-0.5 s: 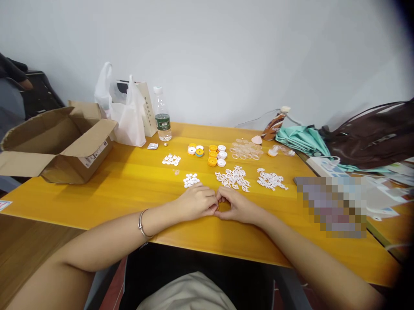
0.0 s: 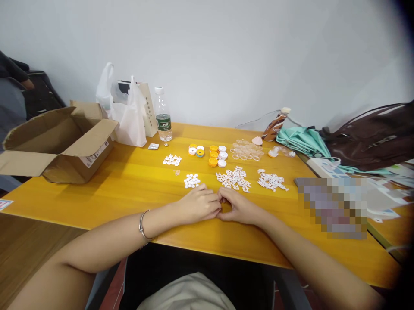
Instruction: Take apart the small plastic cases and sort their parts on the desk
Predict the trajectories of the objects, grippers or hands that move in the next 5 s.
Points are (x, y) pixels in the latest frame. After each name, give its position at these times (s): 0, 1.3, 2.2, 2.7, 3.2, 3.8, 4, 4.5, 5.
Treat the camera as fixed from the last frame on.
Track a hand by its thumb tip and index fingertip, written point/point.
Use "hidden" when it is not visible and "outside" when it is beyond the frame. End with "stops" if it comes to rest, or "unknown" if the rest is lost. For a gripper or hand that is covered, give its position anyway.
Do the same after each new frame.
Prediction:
orange round plastic case: hidden (213, 208) (214, 208) (214, 207) (212, 205) (213, 205) (213, 205) (214, 200) (209, 174)
left hand: (220, 211)/(218, 210) (216, 206)/(211, 205) stops
right hand: (219, 211)/(222, 206) (215, 214)/(218, 206) (215, 211)/(221, 205) (216, 211)/(220, 206) (216, 211)/(217, 205) (217, 211)/(218, 205) (216, 211)/(218, 205) (216, 207)/(216, 200) (218, 195)/(217, 184)

